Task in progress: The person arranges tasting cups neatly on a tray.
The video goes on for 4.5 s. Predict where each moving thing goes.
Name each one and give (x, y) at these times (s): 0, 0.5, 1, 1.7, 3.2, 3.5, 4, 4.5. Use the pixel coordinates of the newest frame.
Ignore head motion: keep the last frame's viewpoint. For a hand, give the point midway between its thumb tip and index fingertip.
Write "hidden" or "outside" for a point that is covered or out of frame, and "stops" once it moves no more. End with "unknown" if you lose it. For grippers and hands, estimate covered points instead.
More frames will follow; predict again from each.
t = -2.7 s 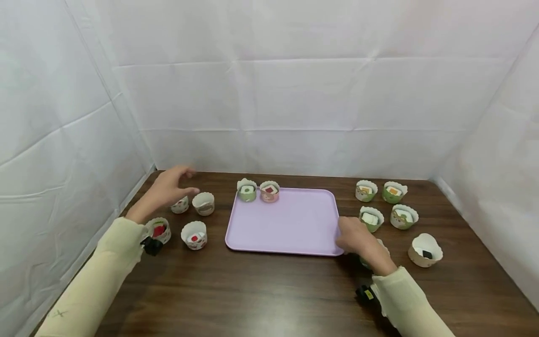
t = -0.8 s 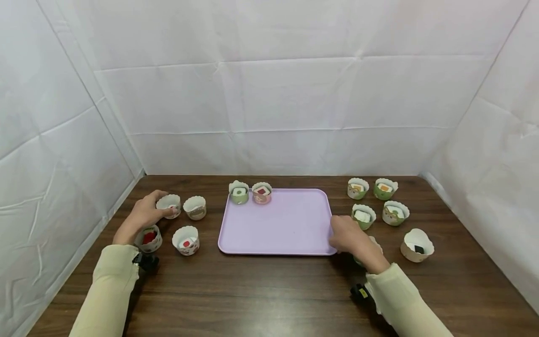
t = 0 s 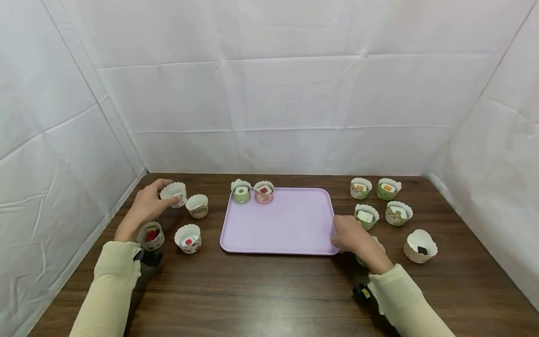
white paper cup with red fruit print: (174, 195) (187, 190) (204, 186) (244, 182) (288, 192) stops
left hand: (182, 187) (195, 183) (211, 179) (250, 176) (291, 187) (289, 189) (293, 182) (279, 186)

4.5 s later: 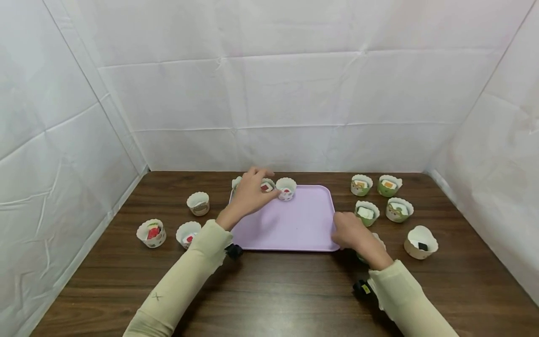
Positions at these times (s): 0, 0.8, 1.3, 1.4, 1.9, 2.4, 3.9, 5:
cream paper cup with brown print: (199, 203) (199, 203) (199, 203) (199, 203) (199, 203) (199, 203) (200, 198) (225, 194)
left hand: (280, 183) (222, 179) (210, 183) (210, 185) (207, 191) (209, 195) (208, 192) (234, 190)

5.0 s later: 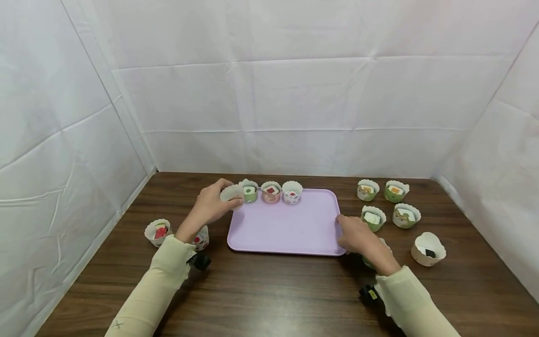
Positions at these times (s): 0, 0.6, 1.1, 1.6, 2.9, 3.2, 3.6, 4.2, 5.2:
cream paper cup with brown print: (232, 196) (269, 199) (296, 200) (313, 192) stops
left hand: (241, 191) (277, 196) (302, 197) (317, 189) (320, 190) (319, 189) (320, 189) (308, 188) (219, 196)

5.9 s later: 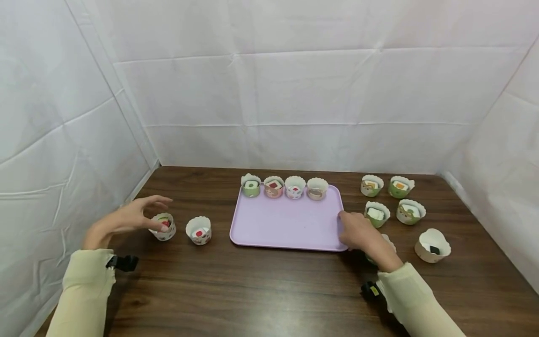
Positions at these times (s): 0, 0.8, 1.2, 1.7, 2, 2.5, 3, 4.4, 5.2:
white paper cup with red and green sample: (163, 227) (162, 226) (165, 218) (171, 208) (177, 206) (196, 200) (219, 193) (250, 203) (247, 203)
left hand: (177, 213) (174, 222) (176, 214) (183, 203) (187, 201) (206, 194) (228, 189) (258, 198) (253, 199)

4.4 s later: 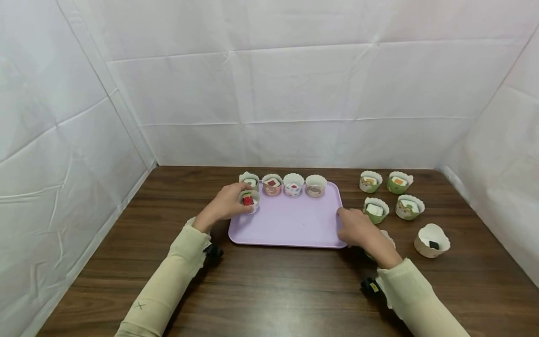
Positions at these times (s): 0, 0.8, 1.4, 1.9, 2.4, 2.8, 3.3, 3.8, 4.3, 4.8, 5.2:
left hand: (257, 197) (252, 197) (253, 198) (248, 194) (232, 193) (214, 215) (207, 226) (206, 228) (207, 226) (207, 223) (208, 219)

